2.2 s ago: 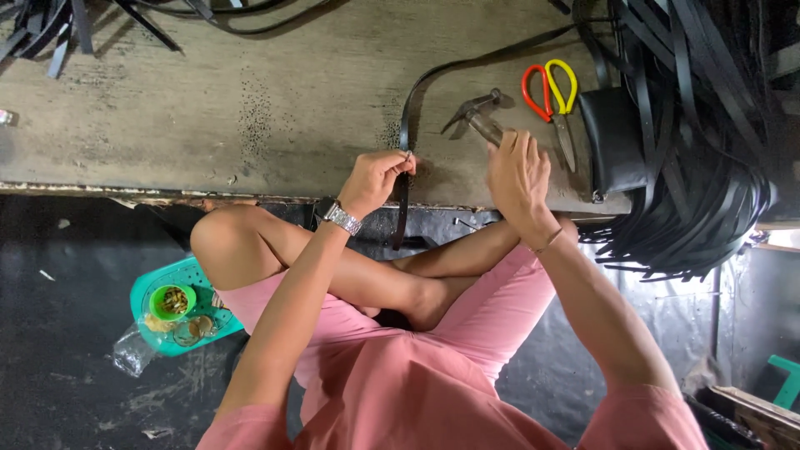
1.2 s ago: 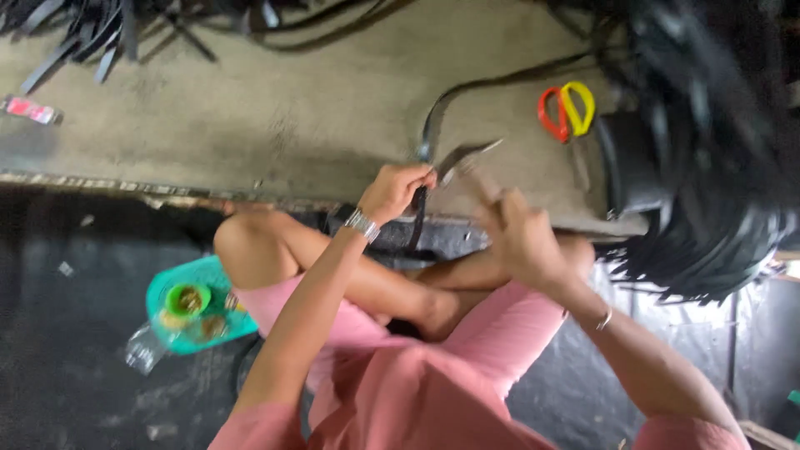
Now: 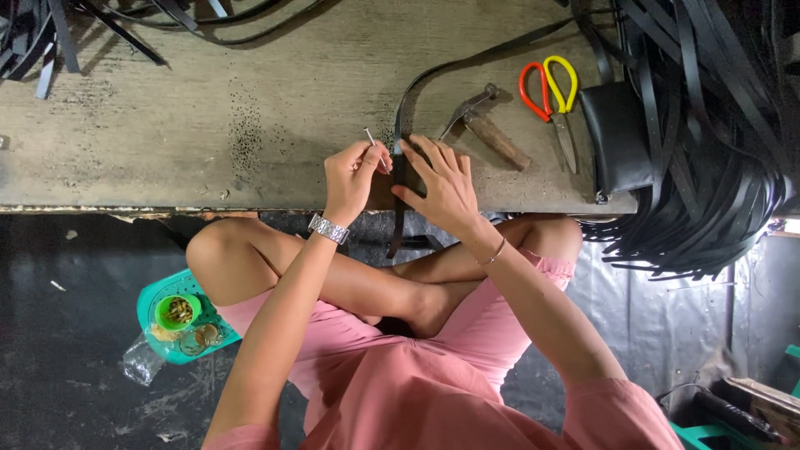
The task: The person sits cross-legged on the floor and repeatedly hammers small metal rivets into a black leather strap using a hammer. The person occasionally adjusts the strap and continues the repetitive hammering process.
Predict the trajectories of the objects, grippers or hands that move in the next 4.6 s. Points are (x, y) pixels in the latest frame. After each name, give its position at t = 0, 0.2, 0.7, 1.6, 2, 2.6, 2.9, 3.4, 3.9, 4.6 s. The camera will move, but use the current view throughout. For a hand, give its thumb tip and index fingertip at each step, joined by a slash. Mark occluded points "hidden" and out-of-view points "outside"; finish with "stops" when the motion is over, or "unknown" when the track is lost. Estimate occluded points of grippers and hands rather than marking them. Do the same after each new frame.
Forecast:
wooden-handled hammer: (490, 132) (490, 132) (490, 132) (490, 132) (486, 159) (605, 215) (492, 164) (497, 141) stops
thin metal punch: (374, 145) (376, 146) (389, 156) (400, 161) (405, 164) (408, 164) (409, 170) (404, 168) (389, 158) (383, 147)
long black leather strap: (435, 71) (434, 84) (435, 90) (436, 90) (432, 93) (435, 88) (437, 95) (437, 89) (435, 86) (444, 84)
left hand: (379, 142)/(387, 157) (381, 145)/(390, 158) (401, 159)/(403, 161) (405, 167)/(406, 174) (402, 170)/(406, 177) (398, 172)/(405, 178) (404, 172)/(406, 178) (411, 175)/(406, 176) (399, 160)/(400, 166) (387, 141)/(393, 147)
right hand: (393, 190)/(401, 151) (396, 195)/(404, 152) (395, 204)/(402, 159) (487, 153)/(504, 128) (473, 185)/(490, 186) (554, 234)/(549, 217) (480, 188)/(499, 199) (425, 181)/(420, 150) (397, 187)/(408, 169) (398, 193)/(402, 161)

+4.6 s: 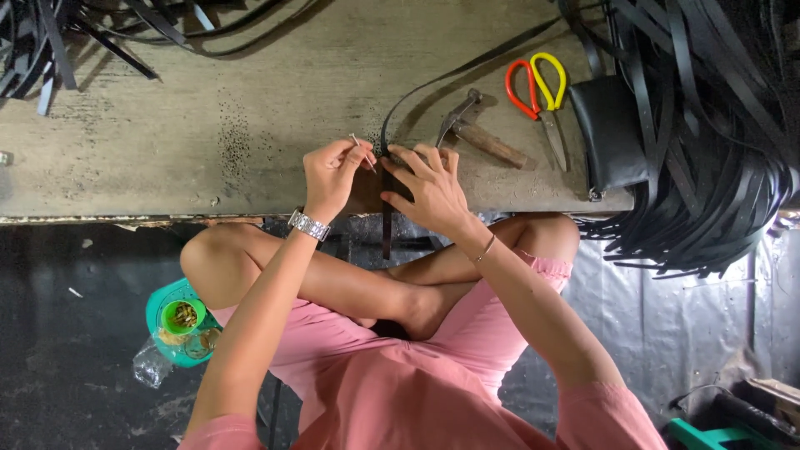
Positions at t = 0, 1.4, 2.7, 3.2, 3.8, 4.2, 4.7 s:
thin metal punch: (362, 151) (365, 162) (367, 162) (369, 162) (374, 165) (379, 168) (380, 169)
long black leather strap: (422, 86) (412, 105) stops
left hand: (365, 145)/(372, 151) (373, 158)/(375, 162) (373, 160)/(376, 164) (378, 162)/(376, 167) (384, 169)/(377, 177) stops
right hand: (381, 195)/(385, 164) (373, 217)/(380, 160) (380, 221)/(385, 164) (379, 221)/(384, 164) (377, 213)/(383, 160) stops

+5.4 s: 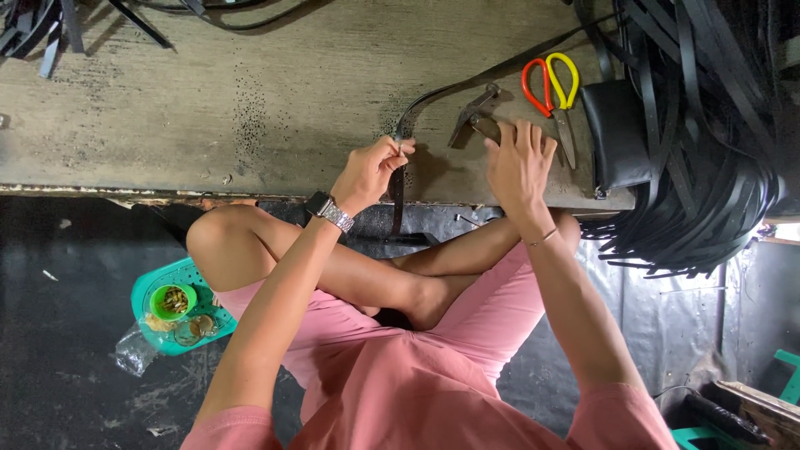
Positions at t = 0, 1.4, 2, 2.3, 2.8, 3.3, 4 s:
wooden-handled hammer: (490, 130) (435, 165) (438, 169) (438, 170) (441, 169) (448, 170) (511, 139)
right hand: (488, 143)/(502, 126) (433, 185)/(445, 163) (435, 187)/(446, 169) (437, 188)/(450, 177) (438, 190)/(452, 179) (452, 195)/(470, 199) (430, 172)/(425, 147)

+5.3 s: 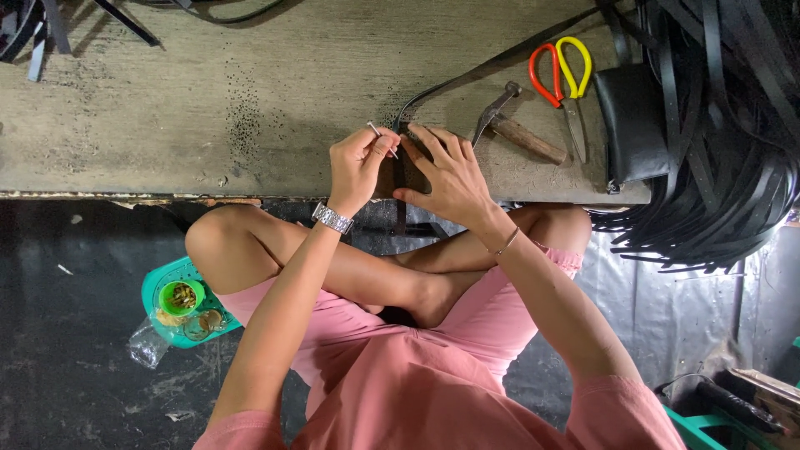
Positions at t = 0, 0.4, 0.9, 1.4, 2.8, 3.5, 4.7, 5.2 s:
wooden-handled hammer: (519, 135) (519, 135) (519, 135) (519, 135) (519, 135) (499, 135) (451, 154) (580, 119)
thin metal punch: (382, 140) (386, 141) (388, 139) (400, 141) (402, 139) (403, 145) stops
left hand: (389, 133)/(397, 136) (396, 136)/(402, 143) (399, 138)/(403, 145) (402, 141)/(403, 160) (391, 146)/(401, 161) (391, 149)/(397, 164) (410, 151)/(412, 166) (407, 154)/(409, 170)
right hand: (394, 195)/(402, 138) (394, 195)/(402, 139) (394, 195)/(404, 143) (395, 196)/(404, 146) (396, 198)/(406, 146) (483, 158)/(503, 140) (445, 175)/(456, 152) (478, 167)/(516, 128)

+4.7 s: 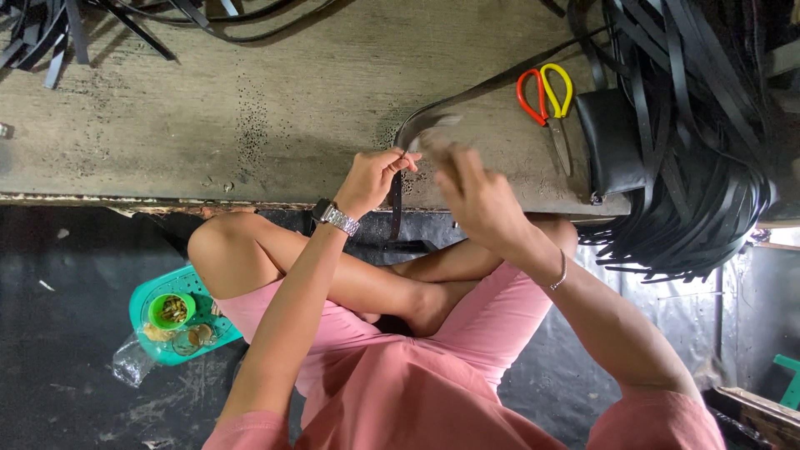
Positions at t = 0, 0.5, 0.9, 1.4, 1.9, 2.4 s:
wooden-handled hammer: (448, 160) (563, 128) (477, 153) (440, 157) (437, 164) (443, 168)
right hand: (443, 178)/(453, 158) (473, 169)/(507, 135) (463, 179)/(481, 181) (435, 174)/(450, 170) (441, 180)/(458, 175) (431, 187)/(455, 188)

